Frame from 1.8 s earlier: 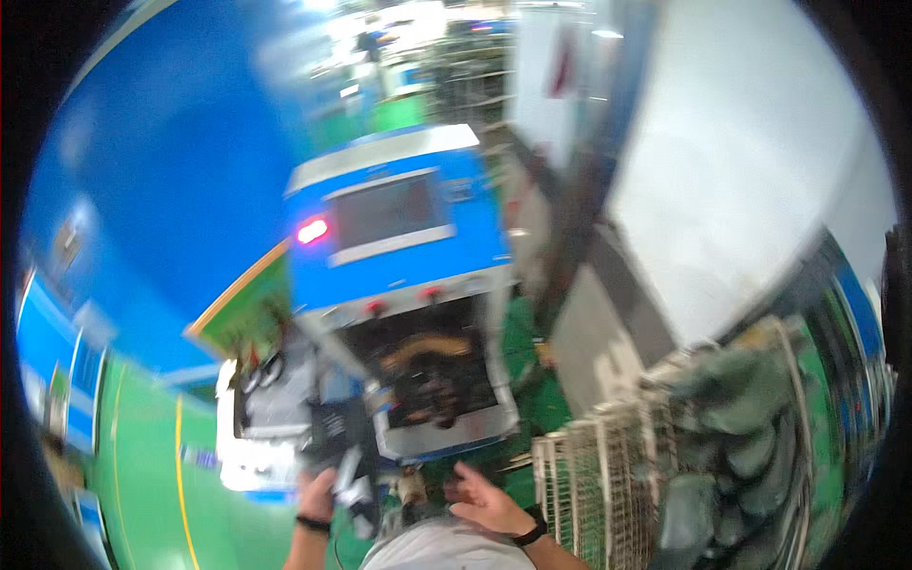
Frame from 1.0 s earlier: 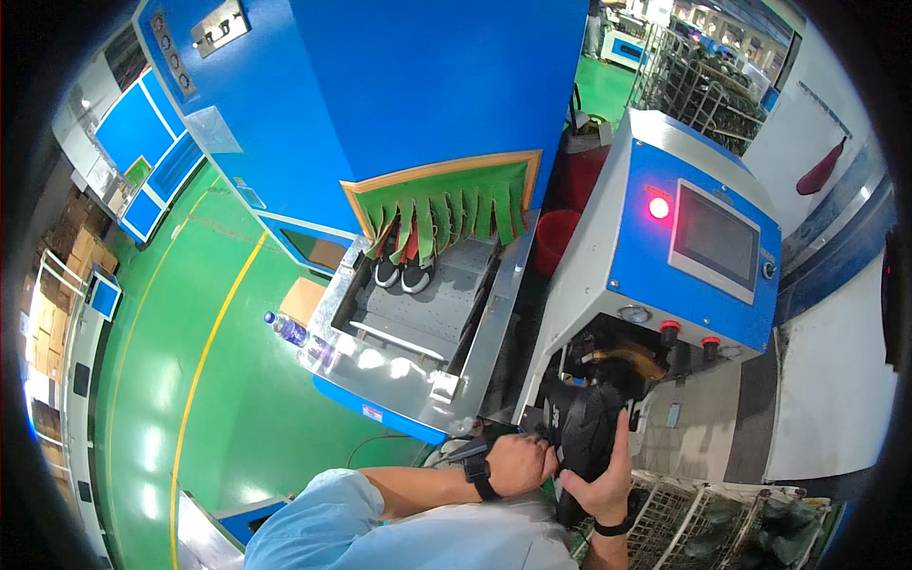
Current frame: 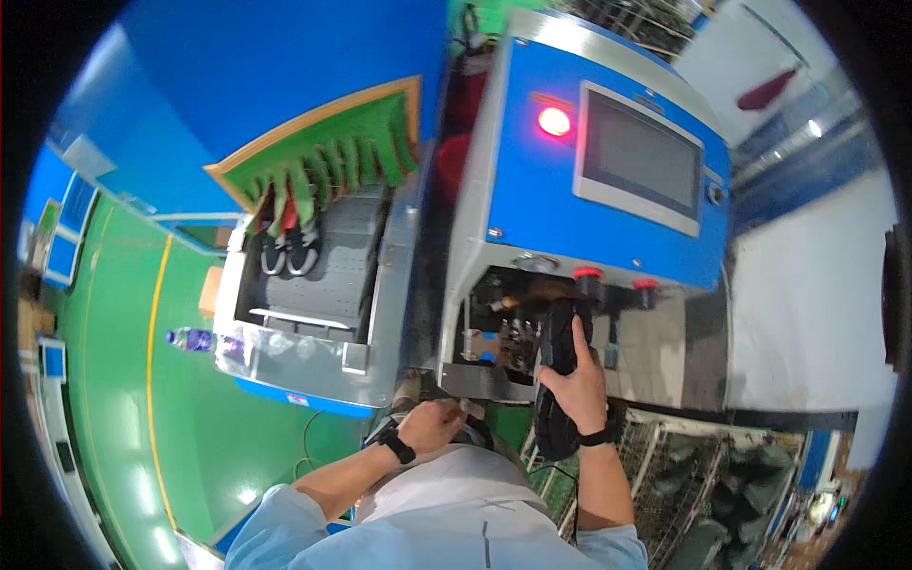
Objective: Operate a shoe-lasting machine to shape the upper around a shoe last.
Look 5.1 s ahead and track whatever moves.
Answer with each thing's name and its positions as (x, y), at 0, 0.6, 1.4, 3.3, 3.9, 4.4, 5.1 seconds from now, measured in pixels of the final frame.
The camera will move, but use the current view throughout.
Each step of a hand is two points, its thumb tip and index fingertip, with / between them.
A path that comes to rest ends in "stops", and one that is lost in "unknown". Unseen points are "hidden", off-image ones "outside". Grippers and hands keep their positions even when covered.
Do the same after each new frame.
black sneaker with white trim: (560, 378) (546, 368) (489, 478) (278, 355) (272, 345) stops
pair of black sneakers: (288, 249) (288, 249) (288, 249) (288, 249) (294, 247) (340, 252) (398, 430)
left hand: (463, 417)/(459, 417) (453, 391)/(449, 391) (485, 421)/(494, 435) (304, 398)/(294, 395) (302, 221)/(287, 213) (347, 234)/(335, 243) (371, 409)/(393, 399)
right hand: (546, 370)/(577, 318) (542, 347)/(588, 307) (540, 449)/(560, 431) unknown

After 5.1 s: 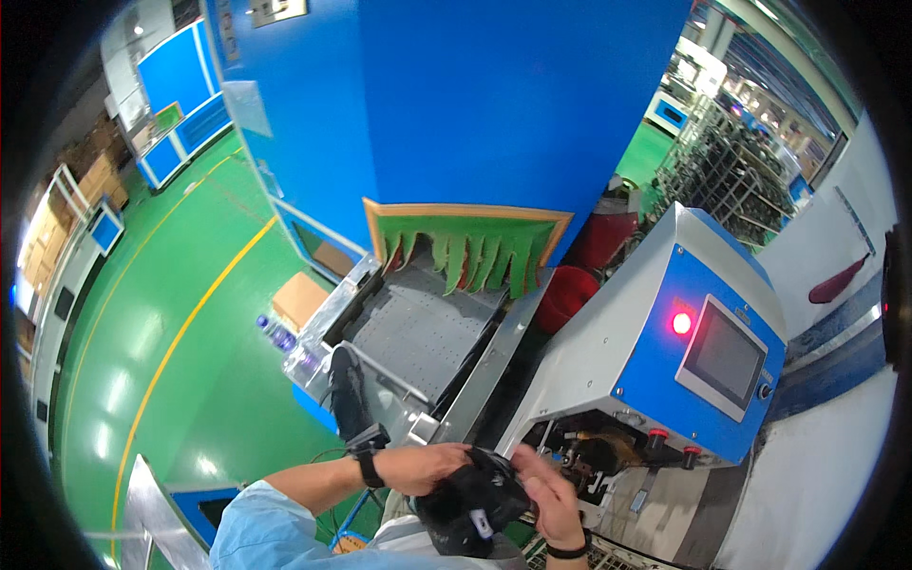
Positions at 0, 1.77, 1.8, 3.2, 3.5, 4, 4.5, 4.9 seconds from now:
pair of black sneakers: (470, 502) outside outside hidden hidden hidden hidden hidden
black sneaker with white trim: hidden hidden hidden hidden (430, 283) (430, 323) (484, 487) (567, 538)
green shoe last: hidden hidden hidden hidden hidden hidden (440, 453) (556, 491)
left hand: (441, 477)/(466, 476) outside outside (431, 324)/(417, 323) (439, 291)/(420, 294) (420, 322)/(421, 330) (401, 491)/(429, 491) (541, 554)/(550, 500)
right hand: (526, 486)/(529, 455) (432, 528)/(436, 516) (430, 530)/(434, 519) (618, 375)/(648, 344) (615, 385)/(650, 356) (621, 385)/(650, 354) (512, 495)/(512, 483) (587, 533)/(564, 507)

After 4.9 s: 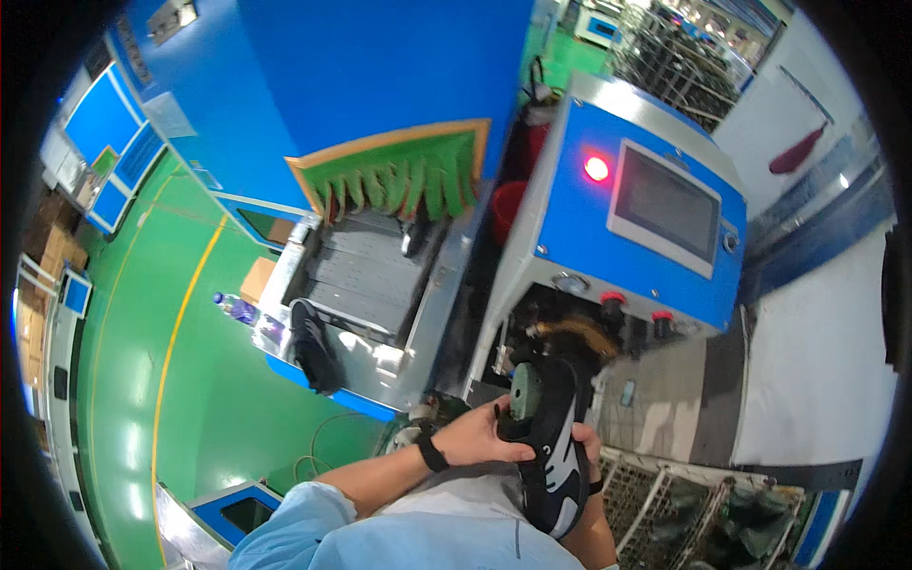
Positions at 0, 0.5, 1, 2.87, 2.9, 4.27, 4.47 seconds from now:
black sneaker with white trim: (550, 442) (593, 445) (575, 398) (488, 436) (492, 439) (359, 346) (341, 336)
green shoe last: (524, 390) (576, 396) hidden outside outside hidden hidden
left hand: (522, 463)/(523, 403) (522, 460)/(499, 472) (507, 406)/(505, 413) (478, 393)/(481, 413) (484, 399)/(481, 415) (350, 392)/(338, 382) (352, 378)/(343, 382)
right hand: (571, 434)/(540, 408) (605, 435)/(622, 405) (564, 384)/(594, 343) outside outside (767, 516)/(773, 495) (686, 479)/(692, 455)

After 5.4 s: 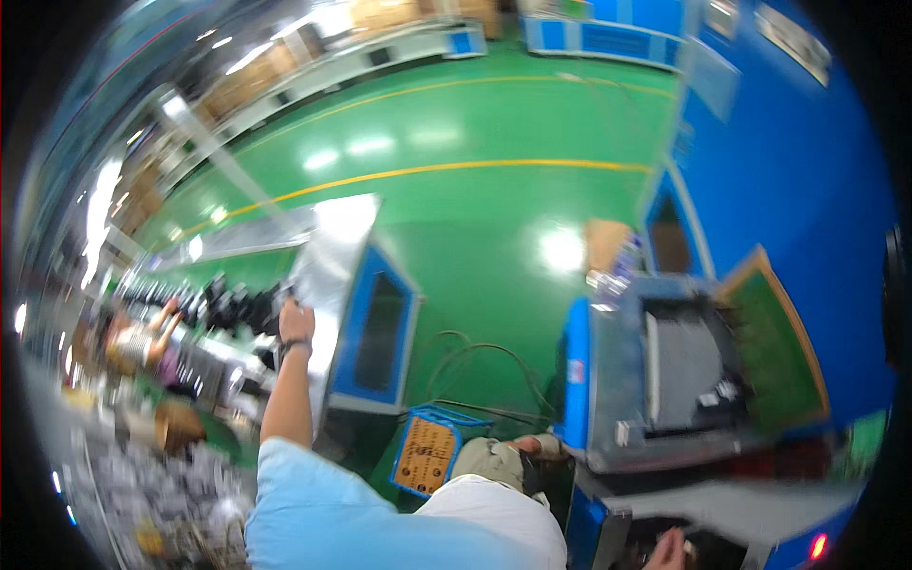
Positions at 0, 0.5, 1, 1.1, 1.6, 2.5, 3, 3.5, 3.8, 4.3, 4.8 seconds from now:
black sneaker with white trim: (720, 398) (720, 398) (722, 404) (720, 412) (691, 511) (658, 544) (647, 429) (611, 370) stops
left hand: (305, 306)/(297, 303) (674, 424)/(677, 398) (703, 410)/(710, 390) (694, 416)/(707, 393) (624, 497)/(686, 457) (668, 483)/(662, 500) (645, 409)/(648, 407) (606, 366)/(603, 366) (683, 384)/(677, 381) (747, 336)/(755, 327) (733, 336)/(730, 314)
right hand: (663, 541)/(682, 529) (785, 532)/(802, 524) (773, 538)/(786, 532) (773, 538)/(785, 533) (682, 526)/(709, 532) (623, 553)/(661, 569) (609, 546)/(623, 543) outside (774, 548)/(800, 543) (760, 556)/(782, 562) (768, 545)/(794, 551)

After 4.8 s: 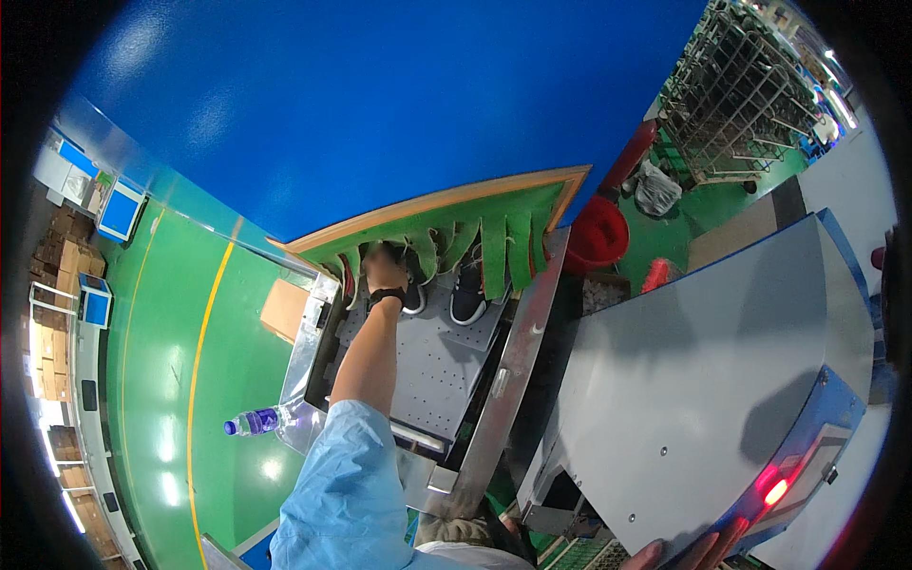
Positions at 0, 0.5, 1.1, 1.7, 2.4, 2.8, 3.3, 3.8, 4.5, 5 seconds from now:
black sneaker with white trim: (408, 281) (422, 427) (393, 486) stops
black sneaker with white trim: (469, 289) (469, 289) (469, 289) (457, 305) outside outside outside outside (638, 549) (628, 567)
green shoe last: hidden hidden hidden hidden (399, 543) outside outside (635, 555) hidden hidden
left hand: (406, 257)/(380, 246) (387, 441)/(387, 438) (460, 374)/(454, 363) (463, 334)/(444, 305) outside/(429, 524) outside outside (554, 563)/outside (539, 533)/(541, 541) (556, 532)/(553, 529)
right hand: (659, 543)/(720, 528) (677, 525)/(732, 504) (680, 525)/(728, 502) (656, 540)/(711, 524) (635, 541)/(695, 529) outside outside outside/(648, 558) (625, 524)/(674, 492) (625, 551)/(663, 520)

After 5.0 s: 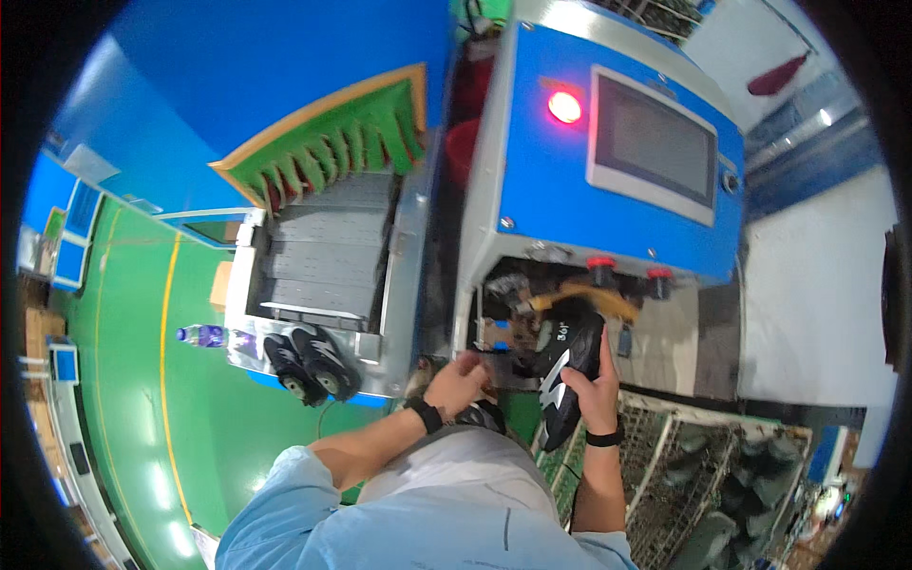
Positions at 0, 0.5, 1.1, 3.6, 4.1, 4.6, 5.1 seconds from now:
black sneaker with white trim: (567, 370) (576, 426) (561, 358) (480, 434) hidden hidden hidden
green shoe last: hidden (555, 383) hidden (534, 356) (644, 508) hidden outside
left hand: (488, 368)/(486, 371) (514, 434)/(515, 431) (360, 389)/(314, 382) (464, 393)/(473, 406) (468, 382)/(467, 385) (576, 455)/(562, 447) (592, 452)/(580, 447)
right hand: (568, 374)/(599, 333) (595, 414)/(591, 384) (556, 349)/(585, 298) (526, 393)/(545, 371) (605, 550)/(644, 518) unknown

